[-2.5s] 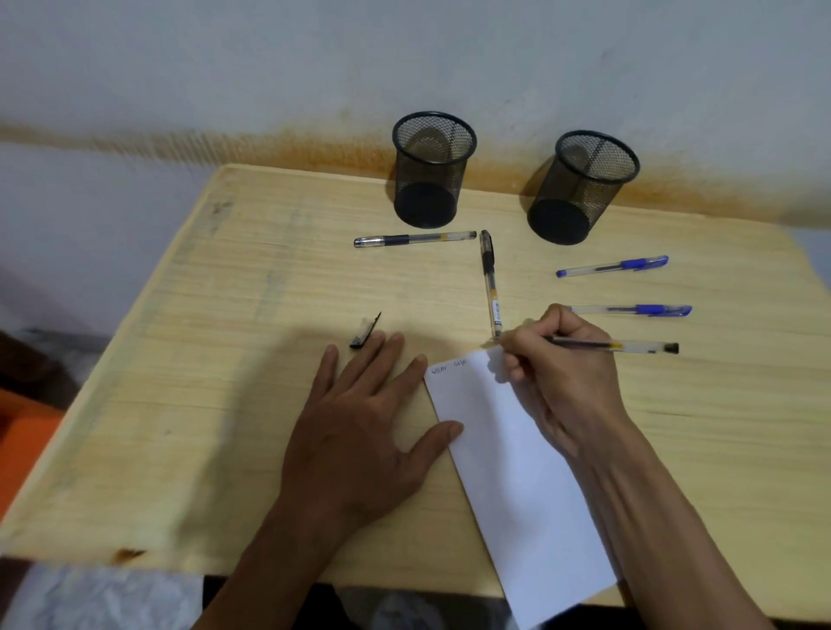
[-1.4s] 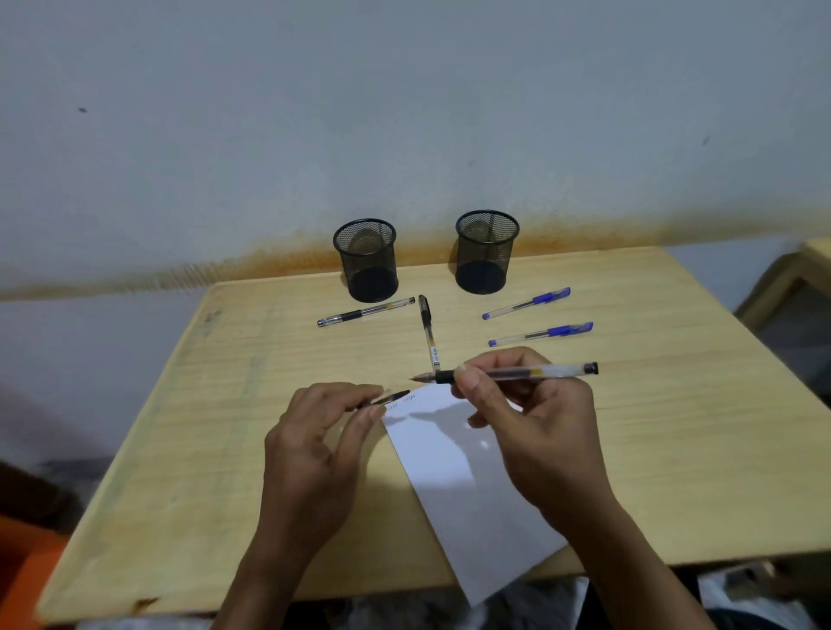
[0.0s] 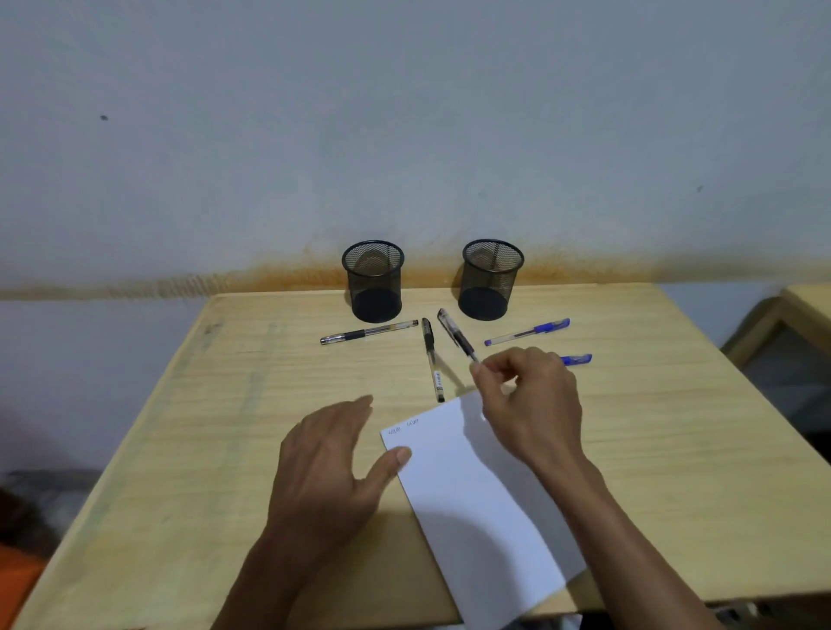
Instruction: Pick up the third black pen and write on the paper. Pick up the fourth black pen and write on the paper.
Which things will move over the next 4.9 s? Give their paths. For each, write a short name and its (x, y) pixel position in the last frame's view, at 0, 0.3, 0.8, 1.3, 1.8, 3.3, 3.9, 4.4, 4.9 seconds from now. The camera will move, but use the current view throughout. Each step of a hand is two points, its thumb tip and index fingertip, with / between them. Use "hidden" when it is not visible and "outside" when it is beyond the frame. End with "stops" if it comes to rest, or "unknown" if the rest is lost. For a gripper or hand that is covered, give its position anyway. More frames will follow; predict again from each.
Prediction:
black gel pen: (473, 356) (456, 353) (453, 353) (450, 354) stops
black gel pen: (370, 331) (370, 331) (370, 331) (347, 313) (469, 450) (522, 398) (485, 414) stops
clear pen cap with black clip: (334, 339) (334, 339) (334, 339) (313, 304) (408, 462) (361, 392) stops
left hand: (402, 451)/(371, 407) (398, 465)/(368, 432) (398, 462)/(372, 429) (397, 458)/(370, 428) (400, 467)/(402, 448) (367, 398)/(357, 382) (411, 463)/(396, 432) stops
right hand: (478, 364)/(483, 374) (457, 345)/(460, 361) (404, 319)/(406, 317) (356, 311)/(361, 312) (458, 461)/(483, 449) (466, 406)/(474, 394) (437, 422)/(444, 421) stops

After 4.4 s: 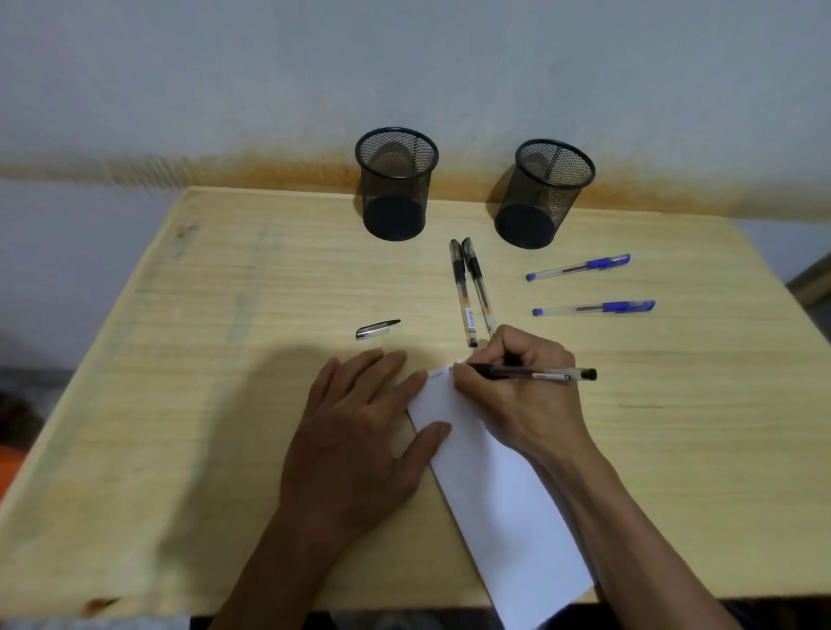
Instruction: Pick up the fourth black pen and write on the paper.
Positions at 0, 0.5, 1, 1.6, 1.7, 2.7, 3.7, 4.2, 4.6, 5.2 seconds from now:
black gel pen: (526, 373) (531, 371) (537, 370) (540, 369) (541, 368) (682, 417) (594, 387) (552, 405) (486, 386) (490, 327)
clear pen cap with black clip: (377, 329) (377, 329) (377, 329) (377, 329) (377, 329) (386, 328) (410, 382) (422, 416) (390, 391) (456, 276)
left hand: (437, 423)/(417, 375) (437, 422)/(416, 378) (437, 422)/(417, 375) (437, 421)/(417, 375) (436, 422)/(417, 376) (385, 357)/(380, 328) (415, 403)/(426, 388) (433, 421)/(446, 401) (398, 404)/(415, 379) (431, 383)/(385, 323)
right hand: (461, 366)/(476, 374) (466, 368)/(482, 378) (468, 370)/(484, 377) (471, 371)/(487, 378) (472, 368)/(487, 376) (561, 392)/(586, 390) (507, 372)/(507, 384) (486, 421)/(478, 401) (523, 388)/(549, 319) (490, 333)/(486, 340)

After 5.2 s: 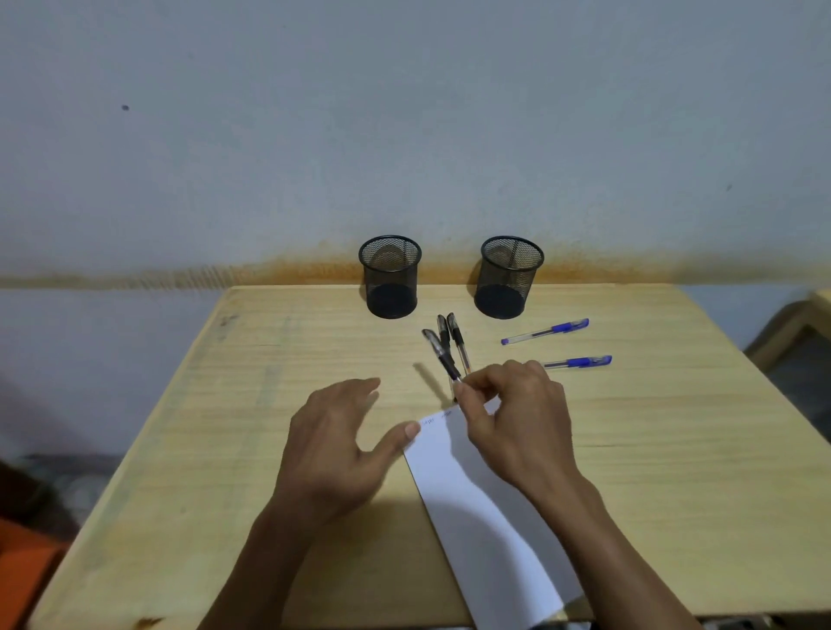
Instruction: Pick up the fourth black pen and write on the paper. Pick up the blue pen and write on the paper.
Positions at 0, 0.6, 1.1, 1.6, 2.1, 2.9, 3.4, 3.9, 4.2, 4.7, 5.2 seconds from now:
black gel pen: (457, 377) (422, 349) (426, 359) stops
blue gel pen: (560, 364) (560, 364) (558, 362) (542, 345) (515, 377) (513, 380) (506, 384) (510, 395) (513, 414) (523, 409) (513, 415)
clear pen cap with black clip: (432, 340) (417, 328) stops
clear pen cap with blue clip: (599, 360) (599, 360) (558, 371) (507, 385) (443, 403) (356, 412) (370, 385) (360, 385) stops
left hand: (415, 424)/(380, 380) (416, 452)/(374, 416) (416, 453)/(374, 406) (416, 450)/(377, 398) (455, 418)/(444, 387) (353, 414)/(351, 421) (362, 387)/(364, 390) (417, 457)/(399, 413) (433, 492)/(408, 434) (433, 485)/(413, 430) (434, 488)/(414, 430)
right hand: (461, 383)/(459, 390) (427, 346)/(432, 356) (560, 362)/(556, 356) (541, 355)/(541, 350) (492, 371)/(489, 378) (486, 374)/(500, 372) (477, 385)/(490, 380) (461, 399)/(474, 399) (468, 425)/(470, 422) (465, 419)/(476, 419) (462, 424)/(474, 429)

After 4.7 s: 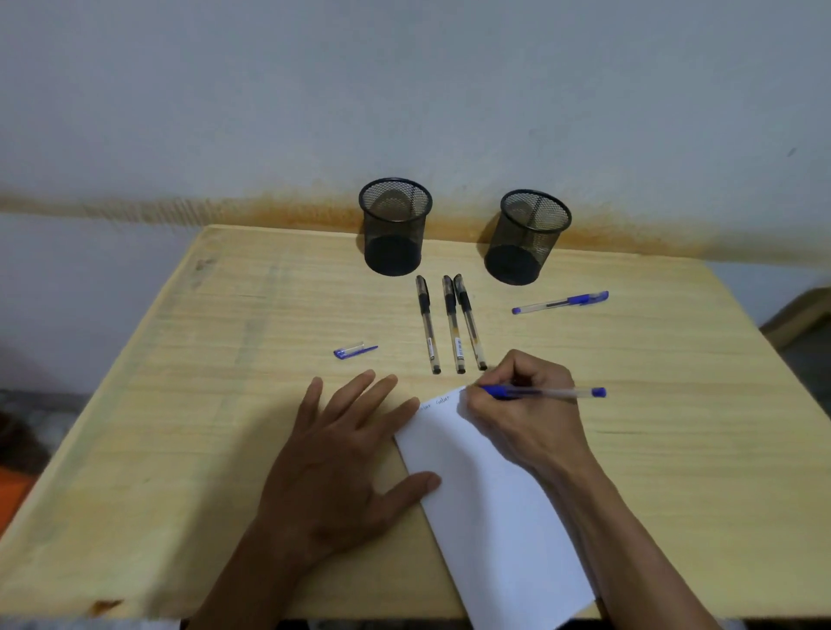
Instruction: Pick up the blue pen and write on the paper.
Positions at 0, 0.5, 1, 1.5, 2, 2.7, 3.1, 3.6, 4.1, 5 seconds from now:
blue gel pen: (539, 392) (521, 392) (521, 390) (524, 390) (529, 389) (642, 395) (624, 442) (649, 416) (589, 440) (541, 419)
clear pen cap with blue clip: (355, 349) (355, 349) (355, 349) (355, 349) (355, 349) (355, 349) (361, 352) (429, 399) (439, 424) (426, 391)
left hand: (433, 470)/(412, 404) (434, 472)/(413, 404) (433, 471)/(412, 402) (435, 468)/(413, 401) (433, 470)/(413, 401) (440, 468)/(407, 396) (340, 356)/(342, 347) (411, 405)/(425, 393) (424, 423)/(439, 408) (436, 383)/(444, 375)
right hand: (471, 396)/(483, 397) (466, 401)/(480, 408) (469, 398)/(486, 404) (470, 399)/(488, 406) (471, 398)/(489, 403) (529, 369)/(557, 373) (501, 409)/(513, 394) (528, 374)/(521, 368) (493, 397)/(487, 400) (528, 389)/(524, 379)

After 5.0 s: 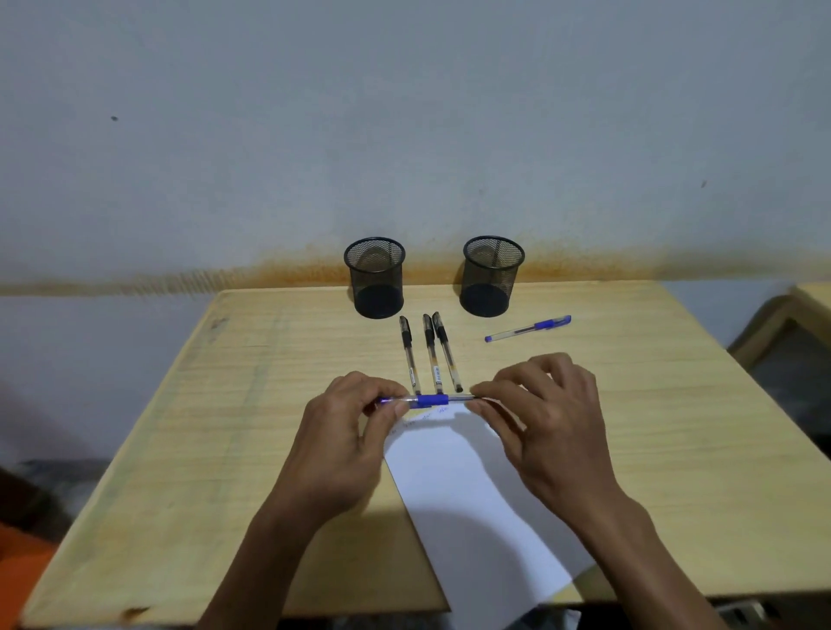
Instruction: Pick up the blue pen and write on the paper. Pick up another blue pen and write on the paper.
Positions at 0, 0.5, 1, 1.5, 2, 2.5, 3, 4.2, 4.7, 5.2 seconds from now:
blue gel pen: (457, 399) (490, 365) stops
blue gel pen: (527, 329) (527, 329) (522, 331) (498, 332) (488, 382) (486, 416) (520, 378) (513, 400) stops
clear pen cap with blue clip: (393, 401) (472, 335) stops
clear pen cap with blue clip: (561, 321) (561, 321) (527, 343) (484, 372) (426, 411) (416, 435) (353, 399) (364, 375) stops
left hand: (402, 395)/(410, 389) (412, 451)/(384, 411) (410, 454)/(381, 418) (416, 449)/(384, 402) (425, 429)/(423, 402) (412, 437)/(418, 429) (341, 402)/(346, 397) (415, 447)/(411, 412) (416, 445)/(418, 419) (415, 446)/(418, 416)
right hand: (482, 396)/(481, 389) (498, 364)/(500, 383) (522, 328)/(517, 323) (496, 328)/(492, 336) (487, 370)/(489, 372) (453, 416)/(440, 423) (473, 393)/(480, 379) (462, 408)/(472, 406) (461, 410)/(475, 414) (462, 410)/(480, 414)

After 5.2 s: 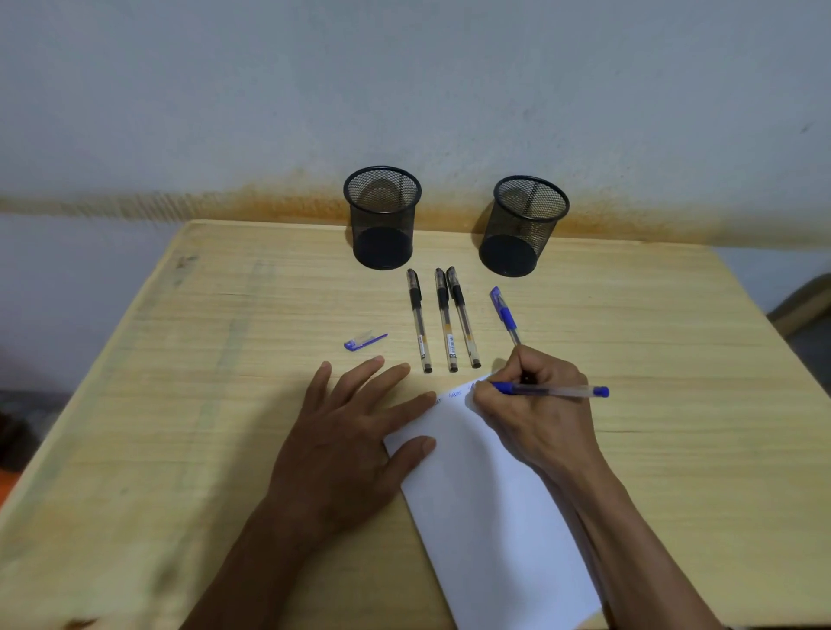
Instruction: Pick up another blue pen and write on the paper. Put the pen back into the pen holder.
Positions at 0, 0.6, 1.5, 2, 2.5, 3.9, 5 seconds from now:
blue gel pen: (543, 390) (547, 388) (547, 387) (581, 390) (553, 422) (547, 400) (522, 341)
clear pen cap with blue clip: (365, 340) (365, 340) (365, 340) (365, 340) (369, 341) (449, 411) (505, 298)
left hand: (426, 436)/(428, 395) (426, 435)/(430, 394) (427, 436)/(431, 395) (430, 442)/(431, 393) (360, 351)/(355, 323) (449, 419)/(455, 398) (473, 295)/(418, 317)
right hand: (482, 392)/(504, 400) (483, 394)/(505, 399) (491, 388)/(510, 393) (510, 375)/(529, 384) (498, 415)/(498, 399) (532, 418)/(539, 355) (558, 310)/(551, 333)

